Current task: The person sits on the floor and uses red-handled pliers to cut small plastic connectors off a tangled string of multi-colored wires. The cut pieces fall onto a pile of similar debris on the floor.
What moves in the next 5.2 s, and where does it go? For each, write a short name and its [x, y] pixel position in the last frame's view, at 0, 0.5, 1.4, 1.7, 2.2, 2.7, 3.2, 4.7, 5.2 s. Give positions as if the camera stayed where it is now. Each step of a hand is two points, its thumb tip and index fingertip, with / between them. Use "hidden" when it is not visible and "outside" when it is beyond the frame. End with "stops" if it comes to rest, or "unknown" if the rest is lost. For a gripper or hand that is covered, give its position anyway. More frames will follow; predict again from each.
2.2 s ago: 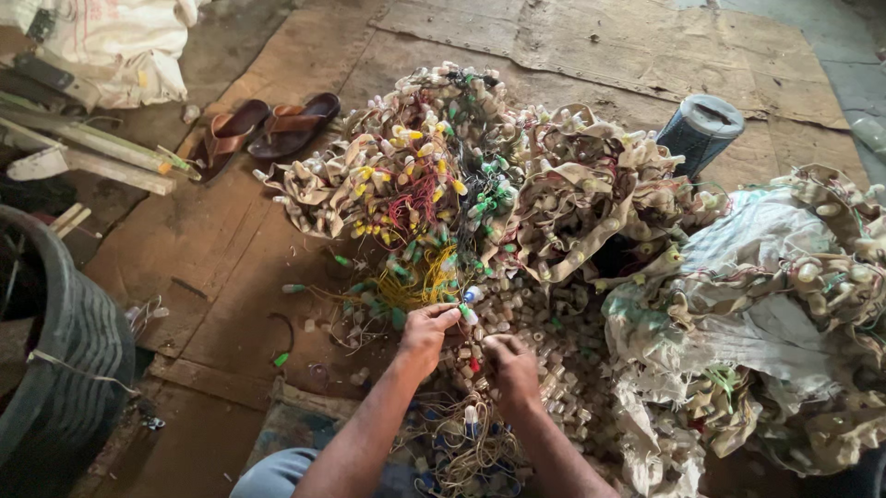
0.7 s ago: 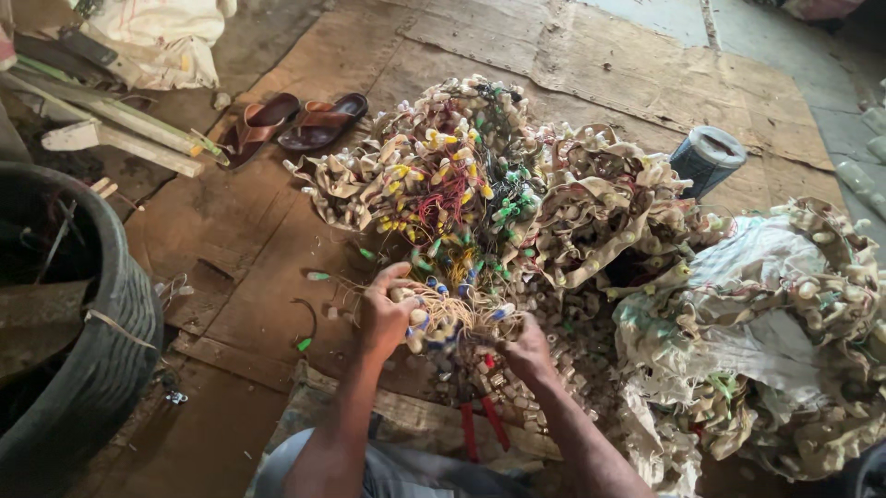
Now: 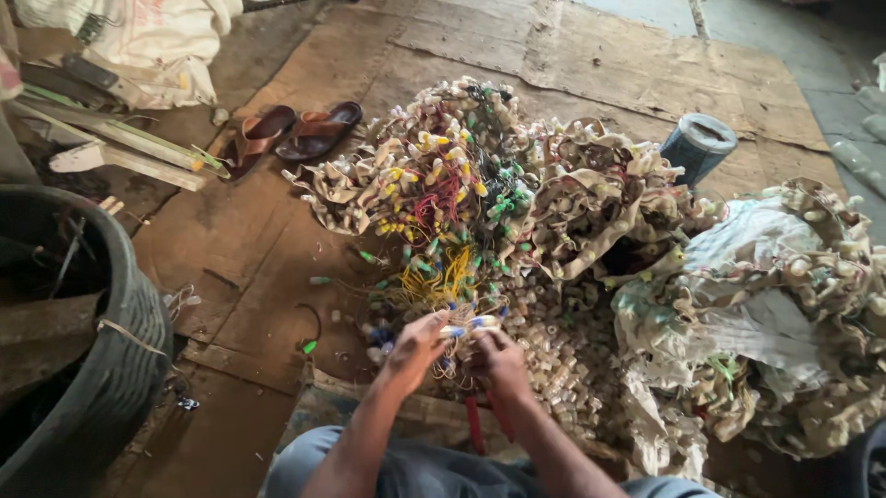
red-handled pliers: [476, 407] [476, 407] [476, 407] [476, 407] [476, 407] [476, 407] [476, 407] [476, 407] [475, 388]
tangled beige light string with blue sockets: [432, 340] [411, 342] [418, 339] [418, 337] [417, 337] [417, 337] [419, 337] [416, 336] [413, 348]
left hand: [439, 308]/[451, 308] [483, 353]/[492, 339] [483, 348]/[487, 335] [478, 352]/[482, 346] [484, 339]/[481, 339] [485, 345]/[492, 330] [488, 344]/[492, 333] [488, 338]/[488, 332] [456, 316]/[456, 310]
right hand: [476, 338]/[470, 336] [500, 348]/[491, 350] [504, 334]/[499, 337] [505, 333]/[502, 333] [501, 345]/[500, 327] [503, 336]/[504, 322] [508, 327]/[501, 329] [507, 328]/[496, 323] [486, 406]/[492, 412]

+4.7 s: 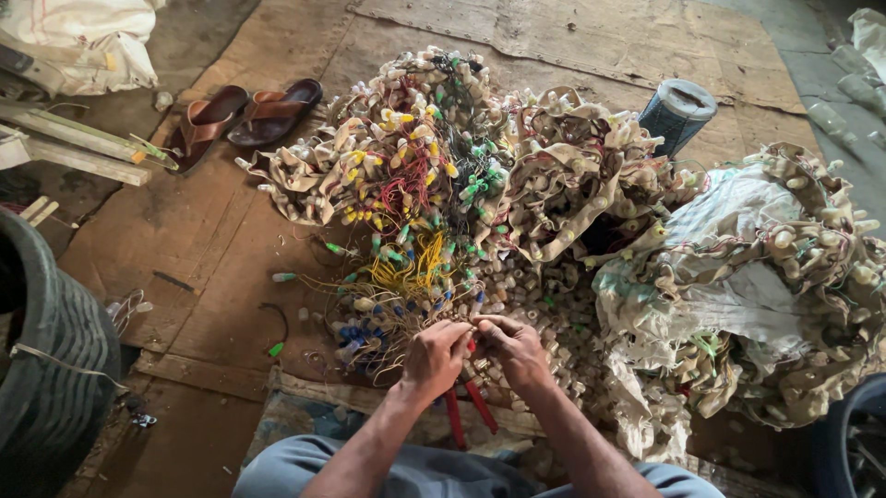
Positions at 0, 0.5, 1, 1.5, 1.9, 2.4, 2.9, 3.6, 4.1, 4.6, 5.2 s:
red-handled pliers: [458, 387] [457, 384] [498, 346] [458, 360] [461, 366] [468, 358] [504, 328] [462, 380] stops
tangled beige light string with blue sockets: [392, 335] [389, 348] [390, 350] [392, 352] [394, 355] [395, 351] [387, 342] stops
left hand: [468, 335]/[469, 328] [434, 312]/[434, 306] [423, 304]/[423, 300] [422, 312]/[426, 310] [420, 320]/[422, 323] [419, 305]/[425, 303] [450, 327]/[446, 315] [458, 351]/[469, 343] [453, 350]/[460, 349] [456, 353]/[458, 349] [453, 350]/[461, 341]
right hand: [488, 323]/[477, 318] [470, 402]/[477, 408] [505, 394]/[492, 370] [483, 415]/[466, 393] [478, 413]/[475, 399] [459, 373]/[458, 393] [504, 353]/[497, 354] [483, 342]/[476, 350] [480, 343]/[477, 340] [492, 346]/[488, 335] [489, 345]/[488, 329]

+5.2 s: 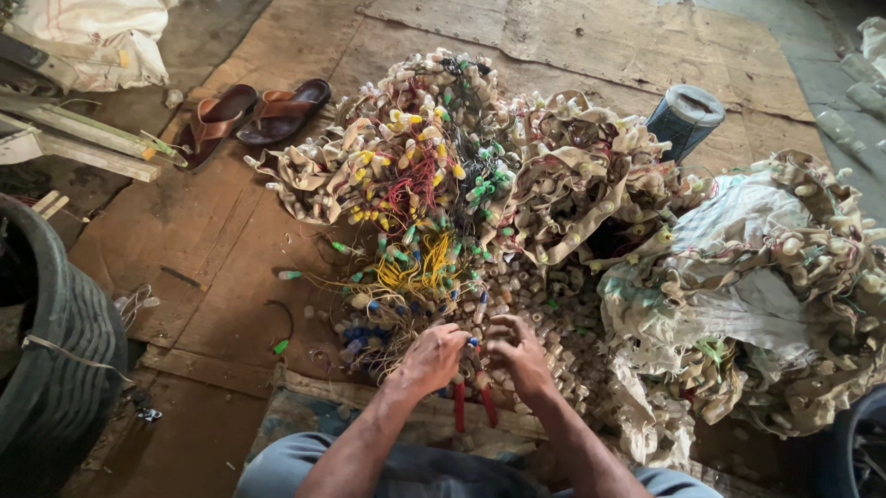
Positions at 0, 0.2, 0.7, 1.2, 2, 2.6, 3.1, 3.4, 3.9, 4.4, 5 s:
tangled beige light string with blue sockets: [392, 343] [392, 342] [393, 343] [395, 342] [392, 340] [359, 336] [387, 346] stops
left hand: [457, 348]/[466, 340] [461, 347]/[469, 334] [457, 342]/[470, 321] [469, 342]/[468, 337] [456, 308]/[449, 313] [403, 284]/[399, 289] [432, 298]/[433, 304] [433, 318]/[432, 303] [463, 346]/[469, 338] [462, 343]/[461, 343] [464, 336]/[459, 339]
right hand: [493, 343]/[492, 327] [479, 341]/[474, 338] [487, 341]/[477, 335] [477, 348]/[472, 347] [461, 365]/[469, 373] [519, 321]/[539, 298] [453, 344]/[448, 337] [492, 320]/[487, 337] [489, 325]/[485, 346] [482, 328]/[477, 341] [482, 337]/[481, 335]

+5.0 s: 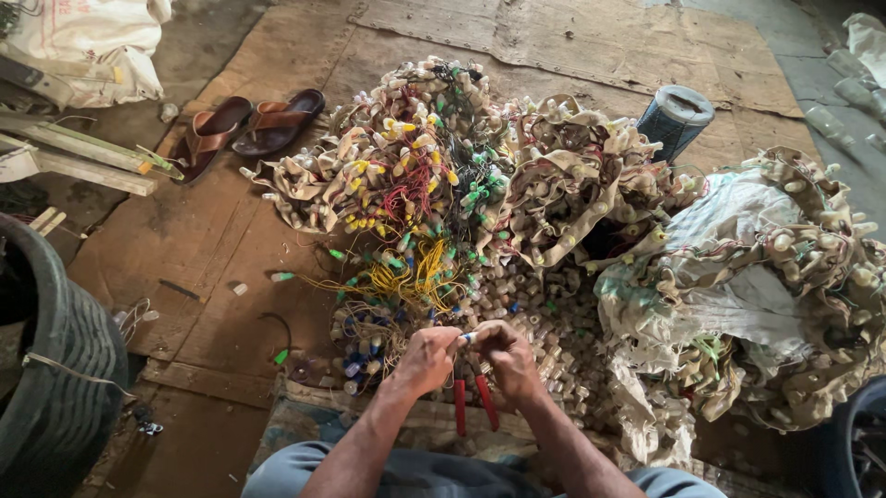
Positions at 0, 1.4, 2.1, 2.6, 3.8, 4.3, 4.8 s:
left hand: [460, 341]/[455, 344] [452, 344]/[458, 314] [463, 346]/[464, 322] [444, 321]/[443, 319] [429, 315]/[429, 312] stops
right hand: [479, 342]/[477, 339] [470, 343]/[464, 330] [480, 337]/[476, 328] [485, 398]/[483, 391] [486, 421]/[471, 396] [485, 420]/[470, 394] [475, 398]/[481, 384]

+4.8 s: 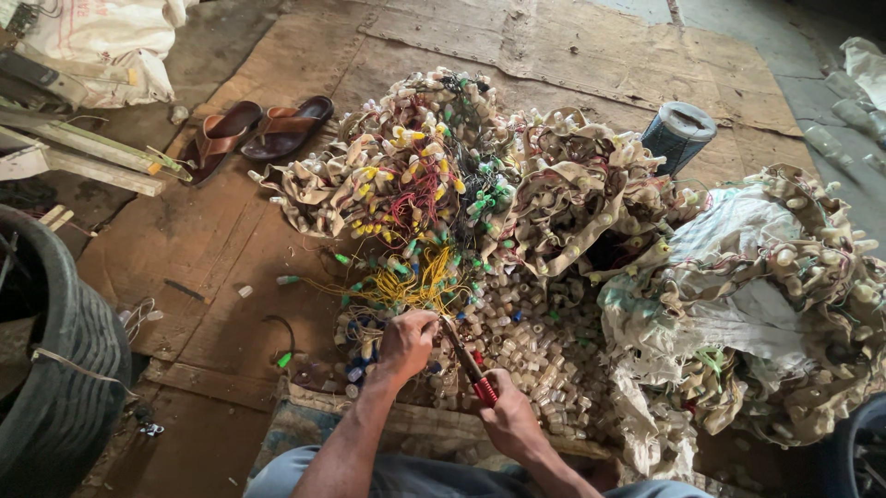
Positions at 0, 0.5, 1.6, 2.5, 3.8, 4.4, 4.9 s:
right hand: [477, 402]/[483, 388] [469, 397]/[465, 400] [478, 402]/[463, 378] [465, 395]/[458, 395] [462, 405]/[450, 392] [465, 399]/[455, 381] [469, 397]/[458, 387]

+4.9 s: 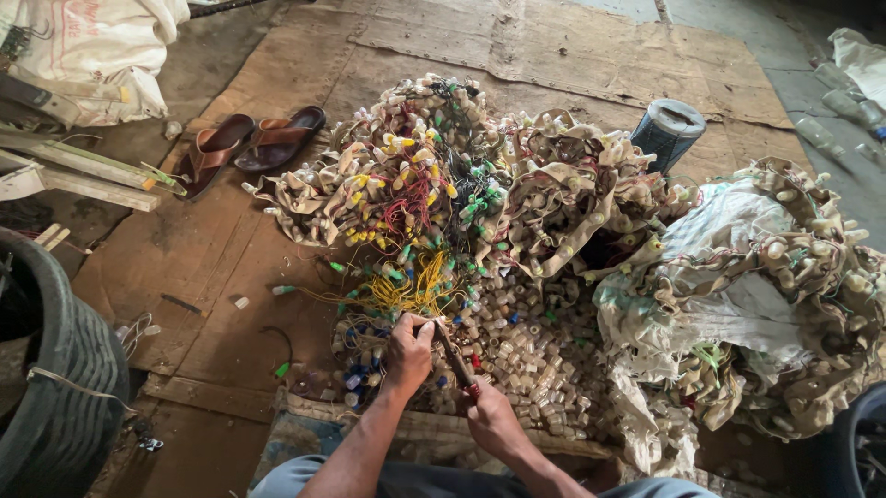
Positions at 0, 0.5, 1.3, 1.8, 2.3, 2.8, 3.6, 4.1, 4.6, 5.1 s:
red-handled pliers: [461, 373] [489, 364] [480, 392] stops
tangled beige light string with blue sockets: [382, 361] [385, 360] [395, 344] [399, 354] [398, 351] [390, 355] stops
left hand: [429, 324]/[427, 325] [441, 328]/[438, 352] [413, 323]/[412, 318] [417, 352]/[415, 345] [420, 332]/[418, 328] [456, 355]/[457, 332] [454, 347]/[454, 343] stops
right hand: [469, 400]/[457, 391] [480, 370]/[481, 381] [487, 379]/[497, 363] [453, 352]/[445, 348] [442, 378]/[430, 360] [473, 333]/[466, 360] [474, 349]/[474, 329] [473, 347]/[468, 342] stops

